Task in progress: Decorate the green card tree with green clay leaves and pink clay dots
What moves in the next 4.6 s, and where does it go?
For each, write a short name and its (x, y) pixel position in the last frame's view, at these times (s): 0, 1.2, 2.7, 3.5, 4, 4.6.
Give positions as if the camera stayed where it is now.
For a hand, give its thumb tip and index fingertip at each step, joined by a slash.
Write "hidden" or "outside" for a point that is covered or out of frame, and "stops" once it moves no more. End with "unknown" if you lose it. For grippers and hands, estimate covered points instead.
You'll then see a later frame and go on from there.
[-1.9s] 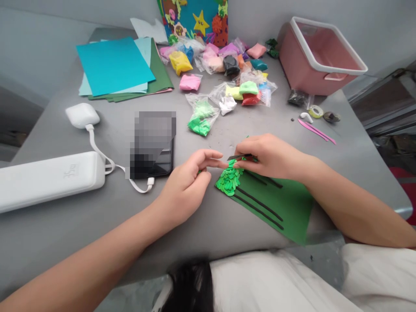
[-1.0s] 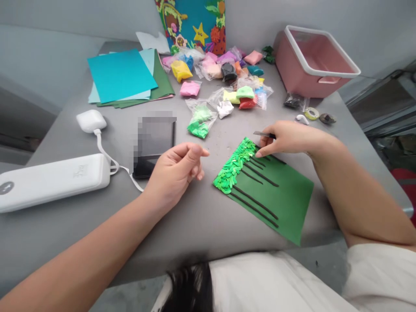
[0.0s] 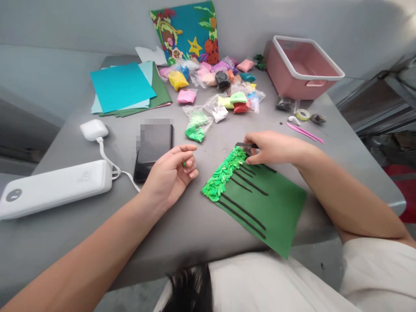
green card with clay tree: (257, 199) (251, 171) (237, 194) (242, 199) (242, 199) (253, 189)
dark blue craft knife: (251, 146) hidden (271, 160) (292, 148) stops
small green clay lump: (185, 164) (194, 168) hidden hidden (216, 160) hidden
left hand: (194, 155)/(193, 149) (218, 166)/(214, 150) (199, 152)/(197, 147) (223, 140)/(211, 128) (220, 158)/(217, 162) (233, 182)/(236, 178)
right hand: (249, 161)/(248, 153) (248, 117)/(258, 111) (256, 172)/(257, 154) (226, 154)/(221, 142) (236, 120)/(232, 133) (239, 118)/(239, 118)

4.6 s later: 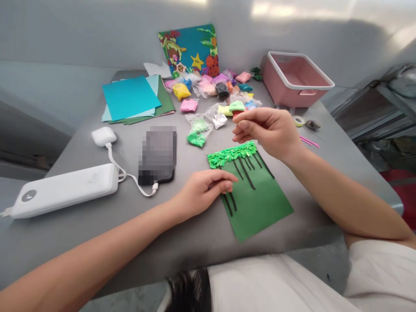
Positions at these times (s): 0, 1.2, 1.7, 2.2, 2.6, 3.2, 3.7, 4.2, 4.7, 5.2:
dark blue craft knife: (290, 152) (290, 152) (290, 152) (290, 152) (290, 152) (256, 142) (258, 151) (256, 154) (256, 171) (256, 180)
green clay leaf: hidden hidden hidden (224, 172) (213, 164) (219, 160) (221, 162) (221, 163) (227, 170) (224, 173)
left hand: (232, 183)/(234, 180) (208, 164)/(217, 156) (210, 166)/(221, 154) (203, 165)/(210, 157) (213, 160)/(201, 154) (192, 148)/(209, 154) (194, 150)/(210, 155) (195, 151)/(209, 155) (205, 157)/(217, 160) (217, 165)/(219, 163)
right hand: (236, 124)/(236, 124) (225, 165)/(224, 166) (221, 173)/(219, 167) (221, 186)/(222, 166) (263, 146)/(259, 138) (248, 141)/(236, 133) (241, 157)/(228, 160) (239, 159)/(227, 163) (229, 174)/(227, 170) (229, 174)/(225, 173)

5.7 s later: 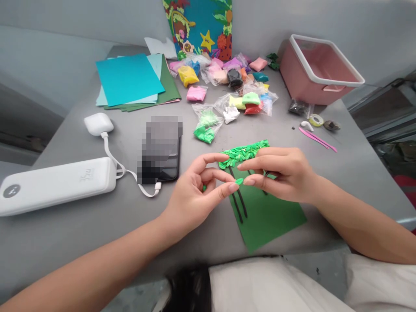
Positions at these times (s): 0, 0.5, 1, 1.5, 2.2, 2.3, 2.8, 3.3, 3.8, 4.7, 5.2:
dark blue craft knife: (270, 174) (272, 179) (254, 166) (249, 164) (247, 164) (247, 164) (245, 163) (243, 164) (253, 166) (263, 170) (288, 153)
small green clay lump: (204, 187) (200, 184) hidden hidden hidden hidden hidden hidden hidden (235, 166) (221, 171)
green clay leaf: (239, 181) (238, 183) (227, 167) (225, 167) (224, 167) (224, 167) (224, 166) (224, 165) (224, 165) hidden hidden
left hand: (239, 182)/(227, 161) (230, 178)/(223, 158) (208, 172)/(216, 156) (206, 178)/(218, 161) (205, 177)/(217, 161) (206, 177)/(217, 161) (204, 175)/(218, 160) (205, 175)/(220, 163) (212, 163)/(215, 150) (233, 172)/(233, 171) (212, 170)/(217, 172)
right hand: (245, 183)/(242, 176) (244, 185)/(243, 183) (238, 168)/(236, 172) (232, 169)/(231, 169) (233, 169)/(232, 170) (232, 168)/(232, 169) (228, 167)/(232, 168) (229, 161)/(232, 158) (234, 161)/(234, 160) (244, 170)/(243, 171) (260, 148)/(253, 148)

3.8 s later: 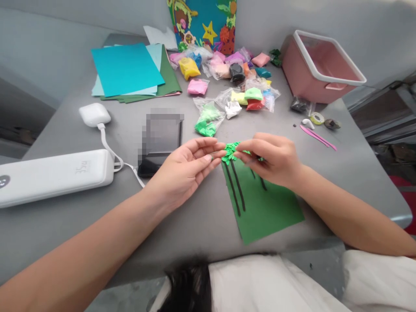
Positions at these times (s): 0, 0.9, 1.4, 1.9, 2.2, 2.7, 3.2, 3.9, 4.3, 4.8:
dark blue craft knife: (260, 159) (268, 163) (294, 147) (290, 149) (289, 151) (299, 160) (289, 176) (282, 161) (270, 158) (278, 151)
small green clay lump: hidden (238, 161) (223, 165) (212, 169) hidden hidden hidden hidden hidden hidden
green clay leaf: hidden hidden hidden hidden (255, 148) hidden hidden (250, 177) (237, 173) (236, 161)
left hand: (214, 157)/(217, 144) (236, 166)/(236, 165) (213, 165)/(218, 167) (216, 171)/(216, 172) (219, 165)/(218, 171) (226, 151)/(227, 157) (215, 146)/(239, 151) (229, 179)/(245, 165) (234, 161)/(235, 158) (207, 145)/(229, 151)
right hand: (237, 156)/(237, 155) (248, 164)/(247, 165) (264, 142)/(258, 142) (258, 146)/(256, 146) (255, 152)/(256, 152) (256, 161)/(255, 160) (249, 173)/(244, 172) (241, 180)/(250, 172) (240, 176)/(253, 154) (261, 159)/(253, 165)

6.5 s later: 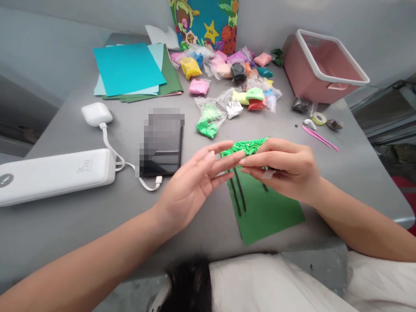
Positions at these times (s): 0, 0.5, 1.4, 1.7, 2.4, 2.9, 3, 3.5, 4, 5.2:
dark blue craft knife: (272, 170) (270, 167) (247, 161) (246, 160) (242, 160) (241, 160) (241, 160) (245, 160) (247, 160) (259, 163)
green clay leaf: (240, 167) (237, 171) (224, 161) stops
left hand: (222, 151)/(234, 146) (239, 173)/(230, 146) (205, 171)/(217, 156) (203, 170)/(214, 161) (204, 171)/(214, 164) (206, 172)/(215, 165) (206, 172)/(215, 165) (206, 171)/(215, 167) (208, 173)/(217, 167) (212, 169)/(213, 168)
right hand: (249, 167)/(241, 170) (241, 172)/(237, 168) (229, 159)/(229, 162) (229, 159)/(228, 160) (228, 159)/(228, 160) (228, 161)/(229, 162) (228, 160)/(229, 162) (229, 160)/(231, 162) (230, 160)/(232, 164) (247, 165)/(232, 165)

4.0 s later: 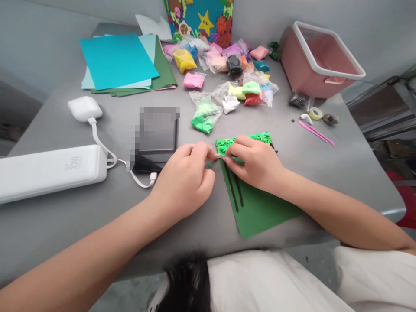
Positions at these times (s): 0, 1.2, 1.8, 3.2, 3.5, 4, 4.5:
dark blue craft knife: (244, 155) (257, 158) (263, 160) (321, 126) (327, 125) (319, 131) (321, 132)
small green clay lump: (211, 166) hidden (224, 161) (288, 113) (294, 110) (287, 120) (289, 123)
left hand: (205, 169)/(213, 162) (208, 164)/(209, 164) (225, 164)/(218, 167) (198, 136)/(204, 139) (198, 136)/(204, 139) (201, 137)/(205, 140) (202, 136)/(206, 140)
right hand: (226, 156)/(229, 159) (244, 161)/(229, 161) (242, 160)/(233, 155) (282, 119)/(282, 116) (287, 116)/(286, 113) (277, 126)/(280, 124) (278, 128)/(280, 127)

